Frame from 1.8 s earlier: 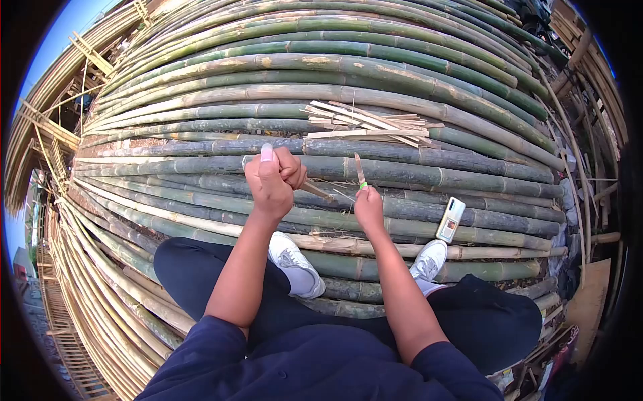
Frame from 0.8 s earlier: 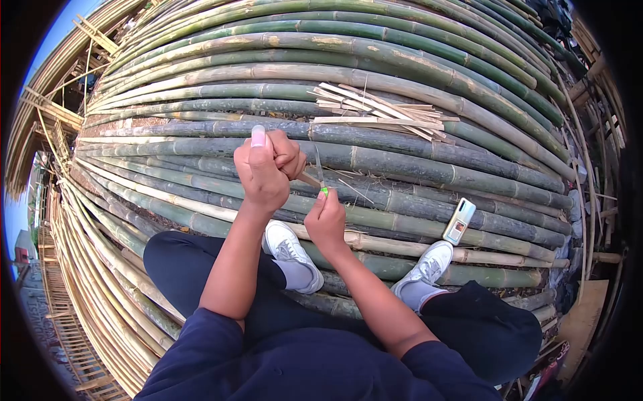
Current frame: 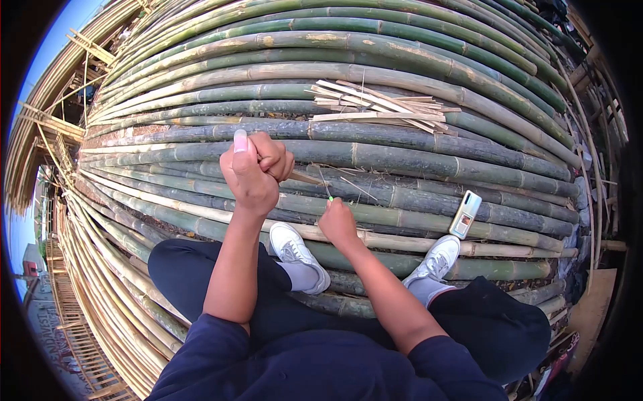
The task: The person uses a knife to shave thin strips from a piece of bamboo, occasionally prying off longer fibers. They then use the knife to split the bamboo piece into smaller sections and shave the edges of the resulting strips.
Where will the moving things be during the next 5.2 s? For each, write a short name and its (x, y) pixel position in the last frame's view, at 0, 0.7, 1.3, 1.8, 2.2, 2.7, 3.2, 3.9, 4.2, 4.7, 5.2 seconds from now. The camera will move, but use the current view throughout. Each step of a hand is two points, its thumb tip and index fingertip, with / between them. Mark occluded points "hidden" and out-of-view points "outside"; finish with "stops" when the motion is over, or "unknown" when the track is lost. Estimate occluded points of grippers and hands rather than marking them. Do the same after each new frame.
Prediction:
green-handled knife: (330, 194) (325, 194) (318, 186) (327, 181) (319, 187) (327, 180) (331, 185) (330, 190) (334, 180) (336, 187) (334, 186)
flat bamboo strip: (293, 174) (290, 170) (291, 169) (290, 168) (291, 169) (292, 168) (290, 171) hidden hidden hidden (289, 159)
right hand: (327, 200)/(332, 205) (321, 200)/(326, 205) (315, 195)/(320, 201) (321, 190)/(326, 196) (317, 195)/(322, 200) (323, 189)/(327, 192) (325, 196)/(330, 198) (327, 195)/(334, 199) (326, 194)/(332, 199) (328, 197)/(333, 201) (335, 188)/(338, 197)

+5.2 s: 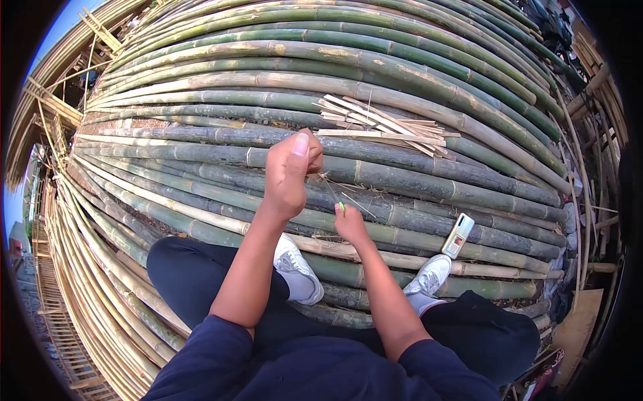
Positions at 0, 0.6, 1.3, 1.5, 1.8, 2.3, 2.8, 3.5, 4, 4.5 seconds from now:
green-handled knife: (339, 202) (362, 171) (358, 161) (357, 164) (330, 182) (345, 176) (351, 171) (299, 190) (343, 176) (361, 167)
flat bamboo strip: (320, 176) (314, 180) (305, 197) (301, 196) (303, 200) (300, 200) (290, 189) (289, 193) (253, 181) (346, 132)
left hand: (301, 141)/(307, 164) (324, 143)/(310, 136) (310, 156)/(290, 151) (302, 157)/(282, 154) (306, 164)/(287, 162) (307, 166)/(288, 166) (281, 150)/(286, 149) (250, 172)/(273, 178) (127, 157)/(152, 166) (299, 171)/(292, 126)
right hand: (339, 204)/(341, 212) (366, 177)/(359, 192) (365, 172)/(358, 190) (366, 175)/(357, 197) (338, 189)/(332, 210) (353, 183)/(345, 205) (358, 178)/(350, 199) (305, 195)/(305, 212) (334, 193)/(350, 189) (338, 183)/(354, 187)

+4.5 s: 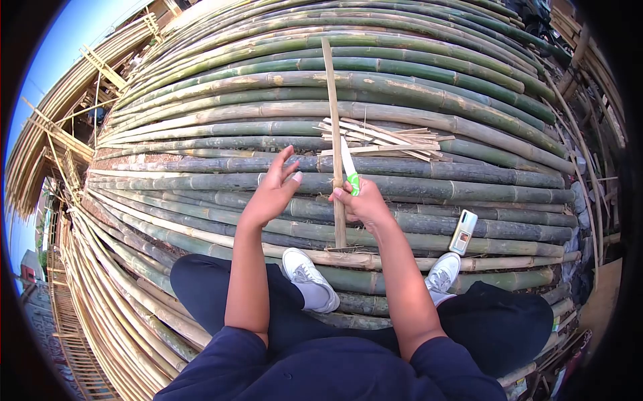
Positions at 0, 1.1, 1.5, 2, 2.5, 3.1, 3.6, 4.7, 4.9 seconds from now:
green-handled knife: (352, 173) (402, 140) outside (393, 110) (391, 118) (410, 109) (410, 109) (397, 136) (415, 134)
flat bamboo strip: (336, 145) (320, 154) (310, 52) (366, 104) (384, 116) (378, 130) (379, 129) (400, 148) (394, 147)
left hand: (299, 181)/(290, 146) (304, 172)/(308, 178) (290, 75)/(295, 77) (344, 121)/(338, 146) (369, 124)/(364, 142) (365, 132)/(354, 145) (370, 136)/(355, 150) (387, 154)/(373, 156) (378, 157)/(370, 157)
right hand: (334, 190)/(348, 191) (408, 139)/(390, 151) outside/(378, 18) (396, 132)/(424, 139) (396, 136)/(419, 141) (410, 121)/(429, 128) (404, 123)/(420, 124) (417, 152)/(423, 137) (433, 146)/(435, 136)

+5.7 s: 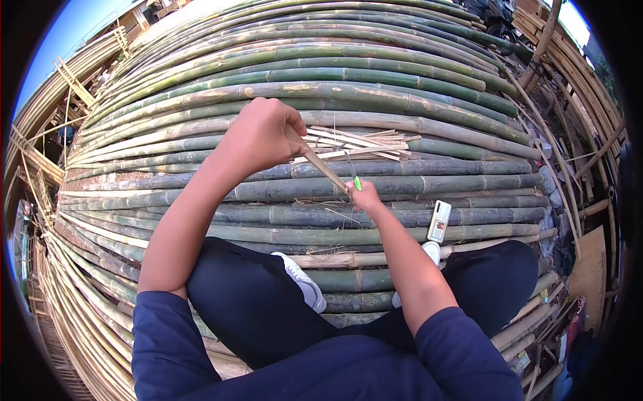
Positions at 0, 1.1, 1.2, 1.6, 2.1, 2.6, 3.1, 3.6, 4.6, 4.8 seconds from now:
green-handled knife: (357, 180) (375, 221) (374, 222) (355, 204) (348, 170) (329, 185) (308, 202) (327, 218) (438, 194) (434, 185)
flat bamboo strip: (315, 160) (328, 187) (323, 186) (319, 178) (315, 156) (303, 156) (289, 160) (281, 157) stops
left hand: (295, 147)/(297, 134) (310, 173)/(319, 170) (306, 174)/(314, 170) (306, 171)/(309, 167) (303, 133)/(299, 149) (276, 124)/(284, 145) (260, 120)/(263, 146) (249, 110)/(253, 138) (250, 113)/(252, 139) (256, 111)/(257, 140)
right hand: (348, 183)/(347, 188) (363, 222)/(364, 227) (363, 222)/(362, 226) (350, 205)/(346, 211) (349, 171)/(345, 183) (332, 185)/(328, 197) (309, 204)/(305, 216) (327, 220)/(323, 232) (424, 194)/(391, 193) (434, 216)/(395, 173)

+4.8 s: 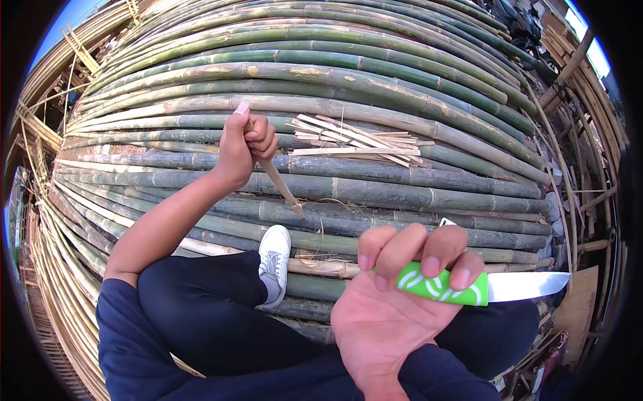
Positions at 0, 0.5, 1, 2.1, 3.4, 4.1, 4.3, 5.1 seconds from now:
green-handled knife: (482, 288) (346, 167) (302, 213) (306, 209) (307, 214) (308, 216) (301, 214) (306, 208)
flat bamboo strip: (269, 168) (269, 175) (267, 172) (271, 170) (284, 180) (285, 186) (286, 194) (274, 176)
left hand: (243, 103)/(242, 140) (249, 109)/(249, 148) (227, 108)/(251, 148) (216, 118)/(248, 149) (245, 126)/(270, 160) (255, 133)/(274, 165) (267, 155)/(281, 178) (234, 129)/(260, 160)
right hand: (468, 332)/(431, 250) (344, 174)/(332, 182) (301, 217)/(303, 223) (308, 215)/(306, 226) (306, 218)/(311, 225) (305, 219)/(310, 226) (302, 216)/(306, 222) (308, 213)/(307, 224)

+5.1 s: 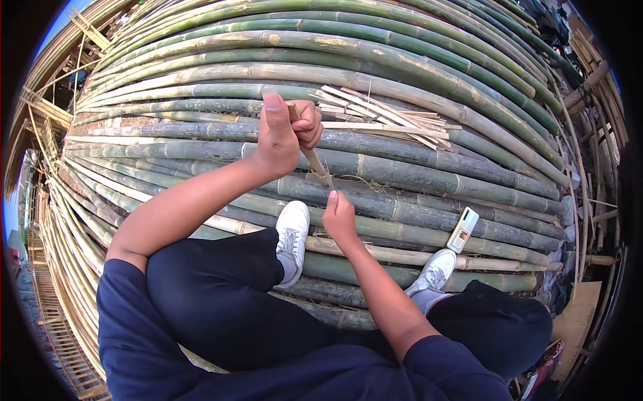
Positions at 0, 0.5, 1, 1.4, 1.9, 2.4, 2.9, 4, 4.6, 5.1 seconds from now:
flat bamboo strip: (308, 153) (298, 167) (289, 159) (294, 142) (307, 148) (305, 149) (310, 142) (308, 148) (312, 145) (295, 144)
left hand: (263, 95)/(291, 133) (264, 103)/(291, 137) (258, 113)/(291, 132) (272, 134)/(298, 150) (286, 142)/(304, 163) (301, 148)/(311, 159) (307, 139)/(313, 155) (304, 147)/(312, 160) (314, 146)/(315, 162) (287, 146)/(299, 159)

